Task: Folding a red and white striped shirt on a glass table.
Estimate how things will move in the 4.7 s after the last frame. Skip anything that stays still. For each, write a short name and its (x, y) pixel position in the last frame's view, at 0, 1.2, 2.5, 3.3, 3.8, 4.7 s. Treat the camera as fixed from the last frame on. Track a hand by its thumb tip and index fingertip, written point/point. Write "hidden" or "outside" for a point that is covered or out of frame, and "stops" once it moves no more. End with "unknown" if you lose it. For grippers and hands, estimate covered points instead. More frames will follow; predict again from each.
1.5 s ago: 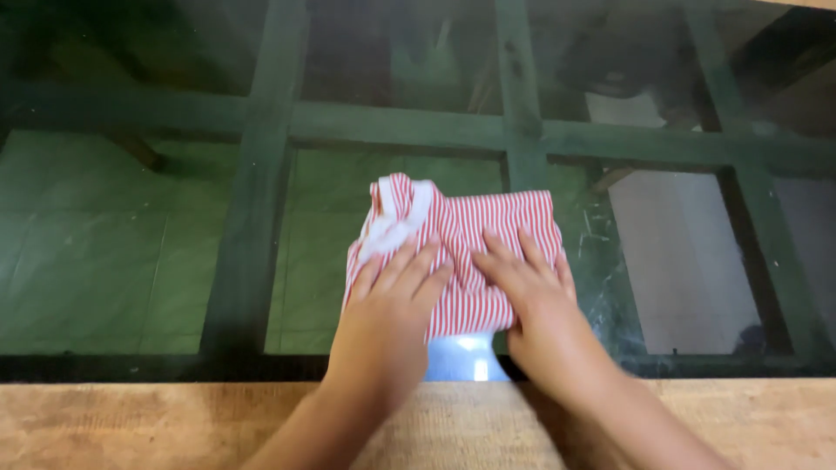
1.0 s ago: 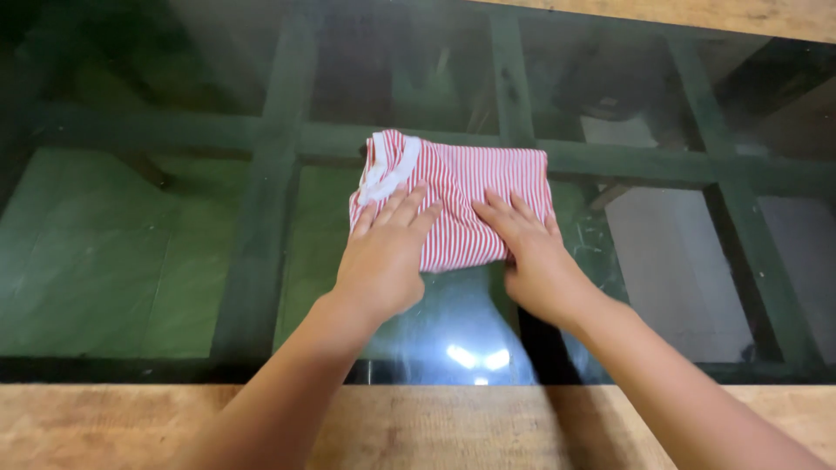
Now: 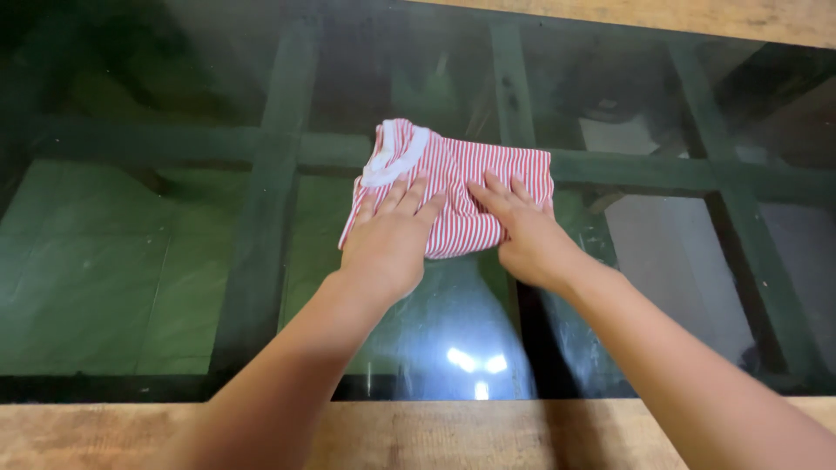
red and white striped shirt: (451, 193) (454, 207) (464, 331) (460, 253) (459, 302) (460, 335)
left hand: (407, 242)/(437, 198) (416, 263)/(449, 214) (437, 387)/(459, 330) (422, 312)/(451, 256) (433, 359)/(455, 304) (442, 386)/(452, 330)
right hand: (516, 243)/(470, 186) (516, 261)/(474, 201) (526, 394)/(469, 318) (517, 315)/(463, 249) (520, 371)/(463, 295) (525, 406)/(467, 331)

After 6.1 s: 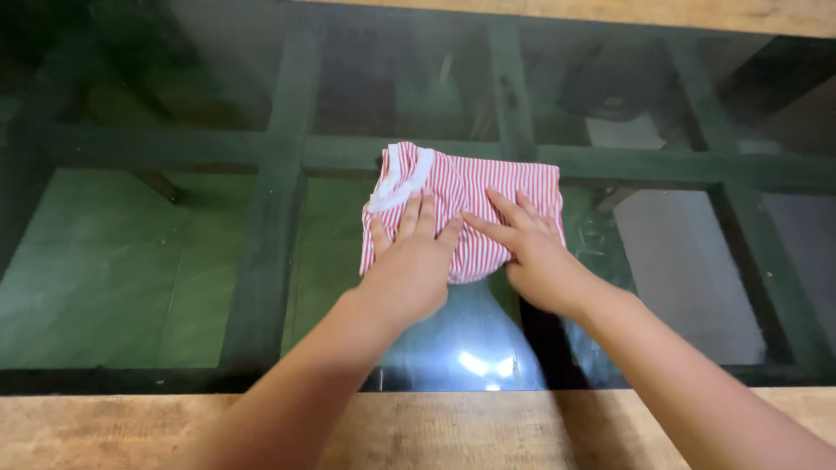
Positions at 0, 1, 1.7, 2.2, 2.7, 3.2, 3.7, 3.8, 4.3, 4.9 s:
red and white striped shirt: (464, 214) (463, 206) (467, 312) (460, 229) (466, 334) (460, 220) (462, 331) (461, 304) (462, 255) (466, 267)
left hand: (427, 278)/(453, 221) (427, 262)/(455, 211) (433, 371)/(452, 307) (408, 297)/(448, 236) (421, 397)/(458, 332) (416, 281)/(449, 226) (432, 387)/(456, 324) (429, 362)/(455, 300) (422, 322)/(454, 263) (428, 330)/(463, 272)
right hand: (524, 272)/(464, 223) (518, 253)/(462, 208) (523, 378)/(460, 312) (522, 286)/(462, 239) (529, 405)/(465, 334) (517, 270)/(457, 225) (528, 401)/(462, 327) (524, 370)/(461, 304) (522, 315)/(460, 265) (530, 325)/(467, 277)

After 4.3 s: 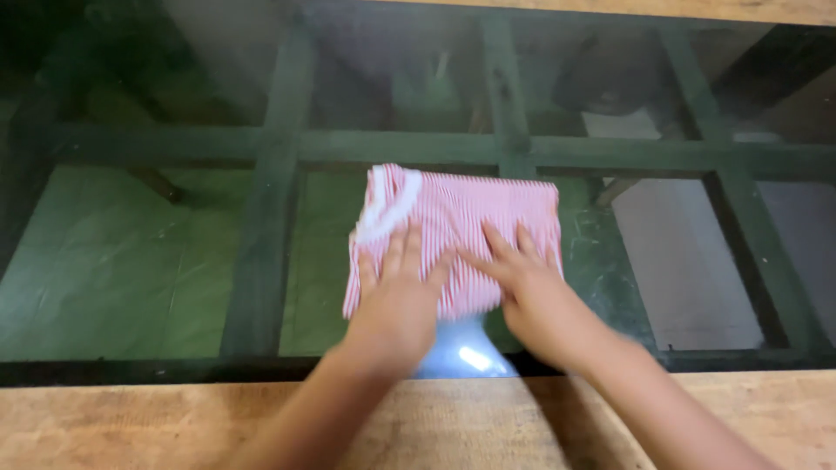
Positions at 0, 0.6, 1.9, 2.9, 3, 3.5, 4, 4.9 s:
red and white striped shirt: (456, 243) (461, 256) (457, 200) (459, 200) (462, 201) (473, 369) (451, 174) (465, 319)
left hand: (417, 310)/(449, 252) (423, 318)/(458, 261) (426, 251)/(451, 202) (434, 242)/(456, 196) (438, 249)/(453, 209) (467, 408)/(467, 361) (430, 233)/(450, 180) (451, 359)/(461, 313)
right hand: (517, 302)/(455, 253) (524, 311)/(462, 265) (510, 243)/(451, 206) (506, 250)/(457, 197) (509, 266)/(461, 209) (533, 448)/(478, 372) (497, 231)/(447, 188) (516, 398)/(470, 326)

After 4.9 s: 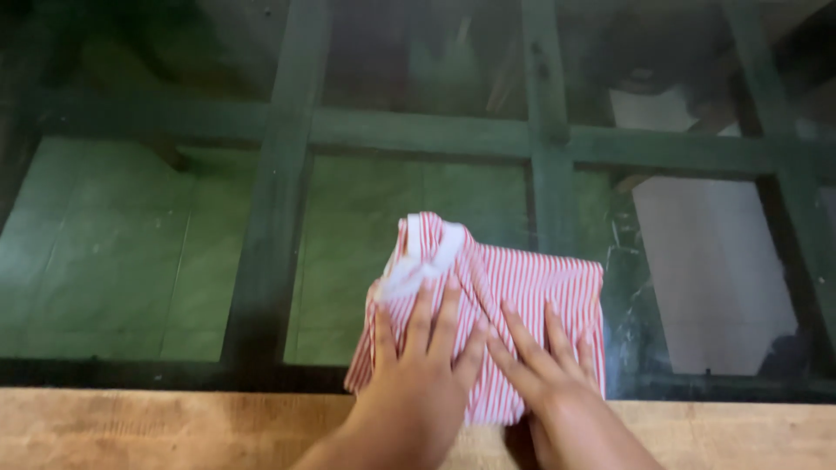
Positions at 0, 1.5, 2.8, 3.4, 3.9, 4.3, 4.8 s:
red and white striped shirt: (483, 326) (484, 197) (480, 319) (485, 164) (487, 373) (479, 197) (480, 357)
left hand: (467, 372)/(480, 321) (448, 256)/(467, 195) (451, 381)/(471, 311) (463, 233)/(475, 161) (466, 403)/(474, 357) (444, 259)/(465, 195) (456, 401)/(470, 346)
right hand: (534, 414)/(488, 335) (540, 260)/(485, 203) (538, 408)/(485, 318) (533, 228)/(484, 172) (521, 445)/(497, 374) (535, 260)/(478, 200) (531, 439)/(487, 362)

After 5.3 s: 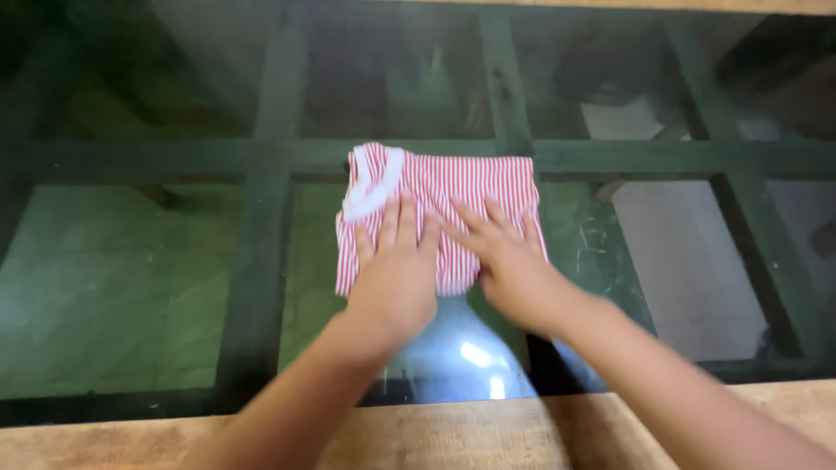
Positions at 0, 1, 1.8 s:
red and white striped shirt: (443, 219) (448, 218) (465, 305)
left hand: (417, 274)/(432, 219) (421, 276)/(442, 222) (455, 359)/(460, 302)
right hand: (496, 279)/(435, 225) (504, 274)/(445, 224) (530, 369)/(470, 305)

